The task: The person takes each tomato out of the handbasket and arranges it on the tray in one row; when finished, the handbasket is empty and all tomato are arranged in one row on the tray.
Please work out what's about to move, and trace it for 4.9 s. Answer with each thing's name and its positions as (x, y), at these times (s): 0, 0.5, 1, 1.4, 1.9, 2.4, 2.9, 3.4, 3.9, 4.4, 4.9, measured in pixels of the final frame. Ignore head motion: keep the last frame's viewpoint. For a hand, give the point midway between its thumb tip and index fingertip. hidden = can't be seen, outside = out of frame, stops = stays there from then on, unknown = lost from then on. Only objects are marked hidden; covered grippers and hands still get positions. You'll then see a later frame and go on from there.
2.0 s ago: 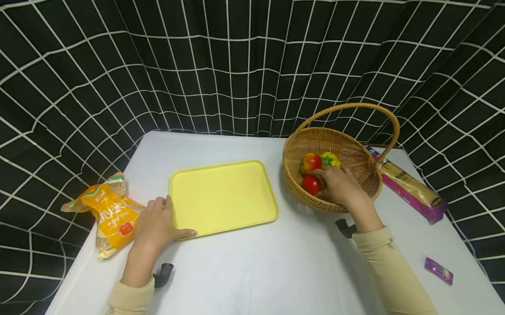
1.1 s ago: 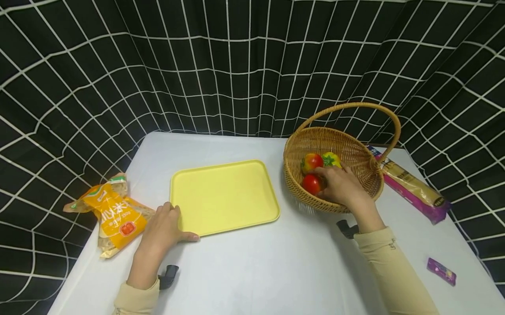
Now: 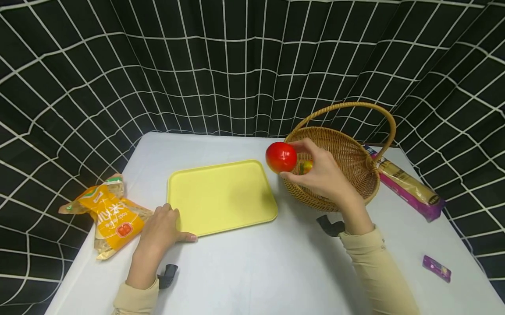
round red tomato: (281, 157) (225, 166) (193, 183) (185, 185) (181, 186) stops
right hand: (291, 161) (234, 171) (202, 186) (193, 189) (190, 189) (205, 179) (246, 156) (318, 157) (338, 165) (336, 177) (335, 182)

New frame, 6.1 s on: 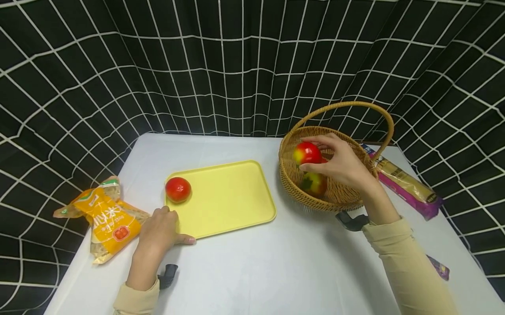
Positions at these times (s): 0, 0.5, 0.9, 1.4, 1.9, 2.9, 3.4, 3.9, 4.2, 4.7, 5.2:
red tomato with yellow patch: (307, 155) (260, 150) (230, 156) (205, 172) (201, 181) stops
right hand: (307, 154) (259, 149) (227, 155) (203, 172) (200, 184) (225, 156) (280, 152) (321, 160) (322, 168) (319, 183) (317, 183)

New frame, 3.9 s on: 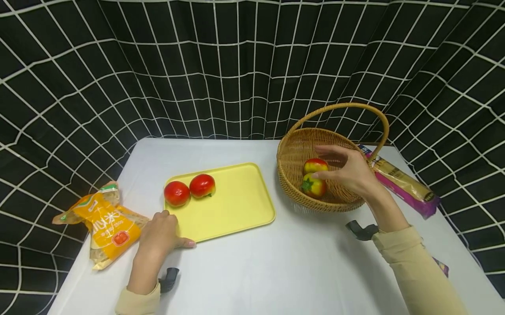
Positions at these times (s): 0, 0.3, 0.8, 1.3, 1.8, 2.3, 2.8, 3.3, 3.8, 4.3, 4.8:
yellow-orange tomato with green stem: (314, 186) (314, 186) (313, 185) (312, 183) (312, 178) (308, 161) (273, 162) (238, 167) (229, 172) (225, 178) (228, 178)
right hand: (318, 161) (319, 169) (317, 184) (315, 184) (317, 179) (314, 162) (280, 163) (245, 168) (235, 172) (232, 177) (233, 173)

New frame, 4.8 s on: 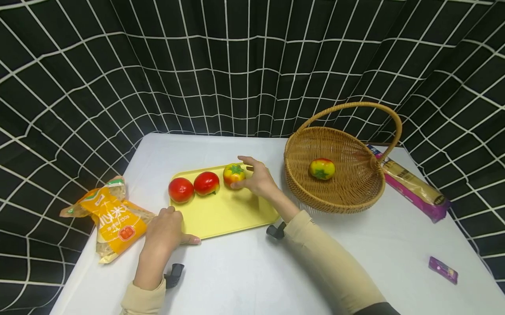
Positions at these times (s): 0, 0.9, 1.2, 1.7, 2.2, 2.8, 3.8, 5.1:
yellow tomato with green stem and red base: (322, 169) (322, 169) (322, 169) (322, 169) (322, 168) (322, 166) (306, 161) (254, 165)
right hand: (240, 171) (292, 152) (315, 155) (330, 160) (328, 168) (329, 164) (316, 163) (261, 165)

